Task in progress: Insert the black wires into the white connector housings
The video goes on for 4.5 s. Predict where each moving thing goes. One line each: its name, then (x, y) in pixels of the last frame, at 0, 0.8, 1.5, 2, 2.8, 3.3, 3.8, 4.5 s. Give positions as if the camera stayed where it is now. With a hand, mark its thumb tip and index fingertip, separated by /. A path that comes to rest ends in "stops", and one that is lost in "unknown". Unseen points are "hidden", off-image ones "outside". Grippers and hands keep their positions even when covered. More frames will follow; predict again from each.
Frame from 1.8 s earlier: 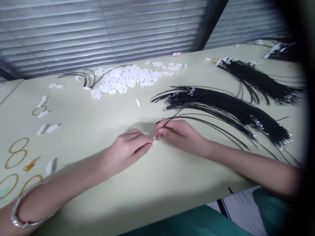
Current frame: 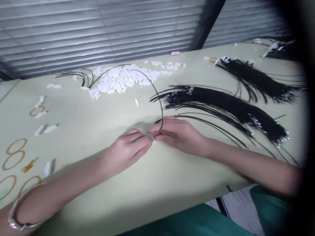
thin black wire: (154, 85) (156, 97) (159, 107) (141, 105) (141, 106) (141, 105) (140, 105) (138, 108)
thin black wire: hidden hidden hidden hidden (195, 122) (192, 130) (185, 134) (182, 136)
left hand: (149, 146)/(154, 145) (148, 146)/(151, 146) (147, 145)/(151, 144) (146, 142)/(148, 143) stops
right hand: (157, 136)/(153, 137) (157, 138)/(156, 142) (158, 132)/(154, 129) (163, 123)/(160, 124) (169, 119)/(165, 121) (167, 125)/(159, 124) (159, 128)/(154, 133) (157, 132)/(154, 135)

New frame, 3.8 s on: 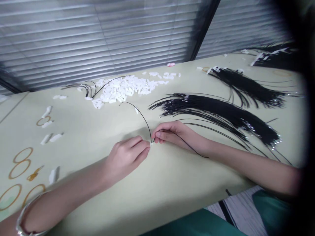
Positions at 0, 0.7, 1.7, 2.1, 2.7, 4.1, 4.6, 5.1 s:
thin black wire: (140, 113) (138, 116) (136, 112) (136, 112) (131, 115) (112, 128) (109, 132) (108, 131)
thin black wire: (182, 139) (179, 141) (175, 152) (175, 152) (175, 155) (182, 144) (185, 141) (184, 140)
left hand: (146, 149)/(149, 149) (146, 149)/(149, 148) (146, 149)/(150, 147) (147, 150)/(151, 148) (149, 150)/(151, 149) (153, 165)/(152, 147) (158, 164)/(153, 146) (159, 164)/(154, 145)
right hand: (158, 134)/(154, 139) (156, 138)/(154, 141) (157, 140)/(151, 143) (158, 140)/(154, 143) (158, 141)/(154, 144) (176, 122)/(172, 123) (185, 105)/(180, 102) outside

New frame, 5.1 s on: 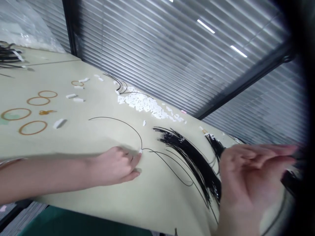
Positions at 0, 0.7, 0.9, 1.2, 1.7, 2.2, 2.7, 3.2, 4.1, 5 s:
white connector housing: (140, 151) (142, 164) (142, 164) (143, 163) (143, 163) (144, 164) (143, 164) (143, 164) (142, 159) (142, 157)
thin black wire: (121, 121) (124, 128) (123, 129) (123, 129) (120, 132) (121, 132) (121, 132) (119, 130) (118, 126) (117, 126)
thin black wire: (167, 165) hidden hidden hidden (165, 146) (164, 145) (164, 145) (162, 144) (160, 143) (167, 146)
thin black wire: (284, 200) (178, 153) (179, 153) (180, 161) (184, 180) (181, 181) (180, 182) (179, 182) (177, 175) (176, 174)
left hand: (138, 170)/(143, 154) (137, 183)/(143, 169) (136, 181)/(143, 171) (137, 184)/(146, 171) (134, 178)/(146, 170) (133, 177)/(146, 171) (132, 178)/(146, 171) (132, 177)/(145, 171) (132, 170)/(143, 163) (133, 170)/(144, 162)
right hand: (273, 158)/(264, 144) (157, 152)/(152, 157) (155, 154)/(150, 158) (152, 156)/(149, 158) (150, 159)/(147, 161) (151, 158)/(146, 161) (151, 158)/(146, 162) (149, 159)/(144, 163) (178, 141)/(177, 139) (200, 150)/(195, 151)

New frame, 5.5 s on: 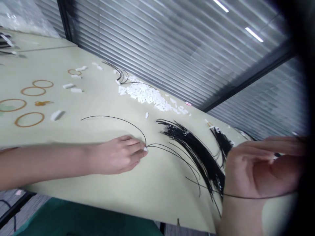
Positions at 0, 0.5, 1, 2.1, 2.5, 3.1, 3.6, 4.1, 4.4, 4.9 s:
white connector housing: (146, 149) (146, 147) (146, 156) stops
thin black wire: (118, 118) (117, 119) (112, 130) (111, 130) (111, 130) (111, 130) (111, 130) (111, 130) (110, 132) (107, 141)
thin black wire: (175, 150) (175, 145) hidden (171, 140) (173, 145) (173, 145) stops
thin black wire: (182, 158) (180, 151) hidden (179, 145) (179, 149) (179, 150) (179, 149) stops
thin black wire: (194, 155) (177, 138) (165, 125) (169, 139) (169, 149) (165, 154) (146, 119) (121, 130) (116, 131) (114, 141)
left hand: (139, 160)/(148, 153) (140, 161)/(150, 151) (138, 169)/(151, 160) stops

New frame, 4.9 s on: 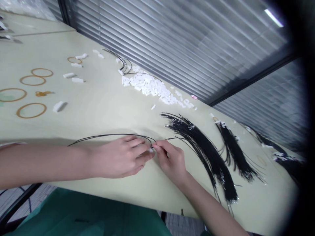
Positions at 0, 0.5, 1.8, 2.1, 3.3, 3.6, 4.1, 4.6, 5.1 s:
white connector housing: (152, 150) (151, 150) (150, 149) (151, 149) (149, 143) (149, 143) (149, 143) (149, 145) (150, 145)
thin black wire: (111, 134) (110, 134) (109, 132) (110, 130) (107, 128) stops
thin black wire: (178, 138) (178, 136) (177, 137) (166, 135) (168, 128) (167, 128) (167, 128) (168, 128) (170, 130)
thin black wire: (186, 142) (185, 141) (184, 141) (180, 138) (170, 129) stops
thin black wire: (118, 134) (116, 133) (118, 130) (175, 106) (114, 117) stops
thin black wire: hidden hidden hidden hidden hidden (195, 160) (203, 156) (174, 154) (173, 153)
left hand: (143, 164)/(155, 153) (143, 164)/(155, 153) (144, 166)/(154, 152) (144, 165)/(153, 153) (143, 163)/(152, 147) (143, 163)/(152, 146) (143, 163)/(152, 147) (143, 164)/(154, 148) (143, 165)/(154, 150)
right hand: (158, 147)/(154, 149) (156, 147)/(153, 149) (156, 148)/(155, 148) (169, 133)/(169, 134) (181, 136)/(179, 138) (173, 143)/(171, 144) (188, 139)/(186, 134) (160, 141)/(152, 144) (159, 142)/(152, 144)

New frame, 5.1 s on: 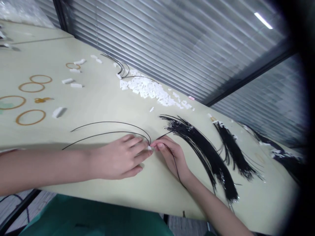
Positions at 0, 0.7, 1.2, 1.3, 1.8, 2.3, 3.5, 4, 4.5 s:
thin black wire: (115, 121) (122, 116) stops
thin black wire: (173, 155) (170, 157) (169, 157) (169, 157) (167, 160) (162, 166) (176, 133) stops
right hand: (158, 144)/(151, 147) (156, 146)/(155, 147) (157, 147)/(155, 148) (157, 147)/(154, 148) (157, 148)/(153, 148) (156, 151)/(151, 148) (189, 130)/(184, 130) (177, 135)/(175, 137) (164, 147)/(163, 147)

